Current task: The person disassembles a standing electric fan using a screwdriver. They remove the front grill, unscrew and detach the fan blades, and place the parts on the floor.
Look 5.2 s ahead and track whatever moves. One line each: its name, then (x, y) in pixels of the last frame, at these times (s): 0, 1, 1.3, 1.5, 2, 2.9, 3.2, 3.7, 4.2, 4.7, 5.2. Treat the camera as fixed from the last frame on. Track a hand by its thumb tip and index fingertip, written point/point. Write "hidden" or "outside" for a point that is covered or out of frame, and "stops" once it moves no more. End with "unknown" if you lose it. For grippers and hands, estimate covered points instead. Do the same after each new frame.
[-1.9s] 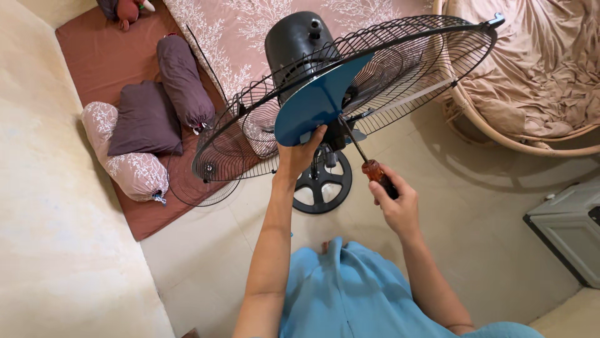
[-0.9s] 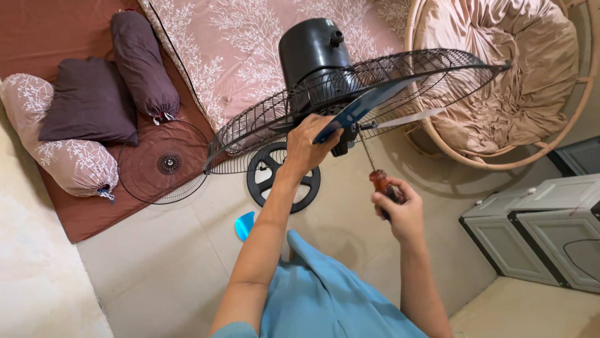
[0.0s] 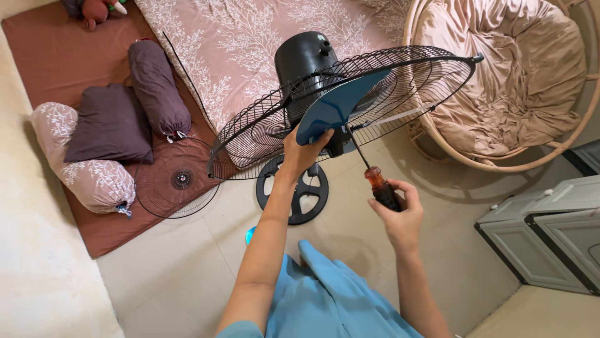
orange and black screwdriver: (373, 175) (353, 188) (359, 186) (359, 186) (361, 183) (384, 167) (383, 168) (385, 170) (379, 170) (382, 202) (478, 302)
left hand: (331, 132)/(324, 122) (318, 141)/(312, 141) (321, 141)/(315, 137) (321, 140)/(316, 136) (327, 137)/(321, 133) (371, 139)/(366, 133) (363, 140)/(371, 131) (351, 127)/(364, 120) (339, 126)/(344, 124) (353, 154)/(366, 151) (459, 236)/(464, 239)
right hand: (370, 202)/(388, 179) (364, 220)/(357, 205) (364, 214)/(370, 199) (370, 218)/(368, 199) (367, 204)/(369, 188) (380, 181)/(387, 165) (382, 185)/(390, 167) (384, 190)/(394, 169) (382, 191)/(388, 169) (384, 223)/(393, 203) (467, 322)/(483, 309)

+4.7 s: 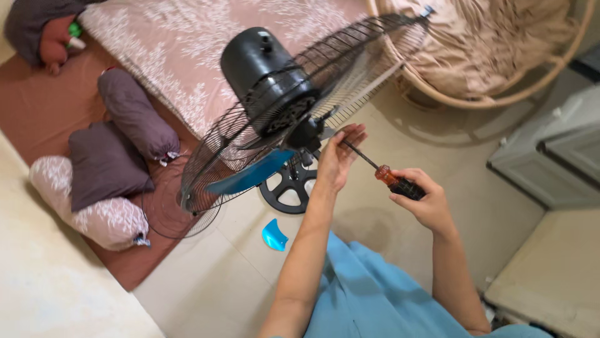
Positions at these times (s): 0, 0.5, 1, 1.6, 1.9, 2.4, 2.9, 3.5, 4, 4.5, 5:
orange and black screwdriver: (384, 175) (507, 239) outside outside outside (442, 167) (393, 166) (356, 179) (435, 203) (461, 193) (564, 216)
black standing fan with blue blades: (291, 115) (291, 115) (291, 115) (291, 115) (291, 115) (283, 96) (280, 107) (285, 122) (297, 119) (327, 102) (327, 102)
left hand: (340, 133)/(353, 126) (472, 181)/(476, 182) outside outside outside/(597, 194) (364, 121)/(352, 108) (308, 122)/(302, 112) (300, 143)/(294, 138) (340, 123)/(334, 114) (456, 189)/(457, 187) (578, 200)/(573, 203)
right hand: (392, 195)/(395, 172) (500, 262)/(513, 244) outside outside (588, 268)/outside (438, 189)/(434, 165) (393, 192)/(394, 165) (368, 197)/(360, 177) (437, 223)/(433, 203) (469, 219)/(476, 204) outside

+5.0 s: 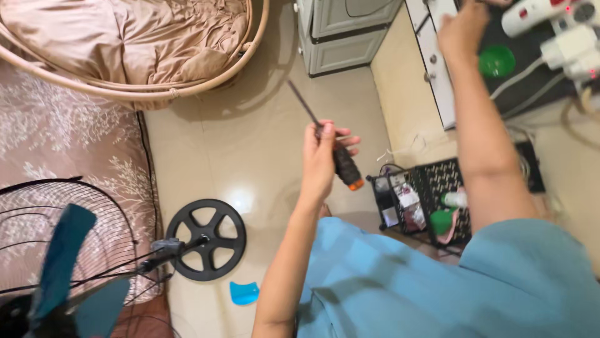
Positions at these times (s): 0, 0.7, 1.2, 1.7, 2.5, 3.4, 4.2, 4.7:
orange and black screwdriver: (333, 146) (310, 114) (273, 148) (204, 190) (181, 244) (171, 254) (169, 261) (162, 266)
black standing fan with blue blades: (42, 300) (42, 300) (42, 300) (42, 300) (31, 325) (43, 320) (42, 327) (44, 316)
left hand: (326, 128)/(331, 126) (304, 99)/(310, 101) (261, 141)/(267, 134) (195, 203)/(181, 188) (64, 317)/(35, 322) (67, 323)/(45, 326) (59, 331)/(47, 337) (61, 323)/(55, 329)
right hand: (445, 16)/outside outside outside (235, 188)/(219, 182) (206, 250)/(184, 236) (193, 259)/(175, 245) (192, 253)/(180, 252) (190, 265)/(171, 249)

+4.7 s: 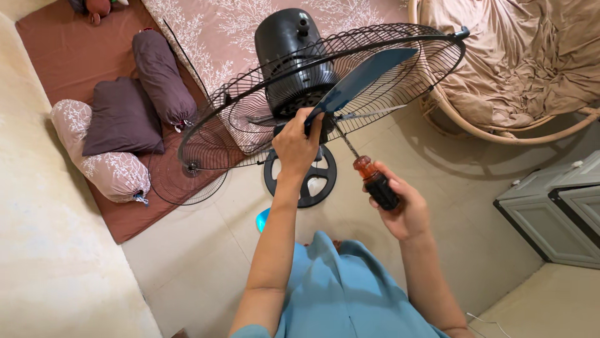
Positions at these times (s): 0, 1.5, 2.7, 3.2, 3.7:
orange and black screwdriver: (363, 165) (356, 167) (356, 154) (358, 165) (426, 231)
left hand: (320, 116)/(316, 113) (316, 114)/(310, 114) (318, 110)/(327, 104) (317, 114)/(326, 113) (389, 161)/(395, 167)
right hand: (380, 187)/(373, 166) (361, 198)/(363, 167) (357, 180)/(370, 157) (361, 192)/(373, 169) (415, 255)/(433, 241)

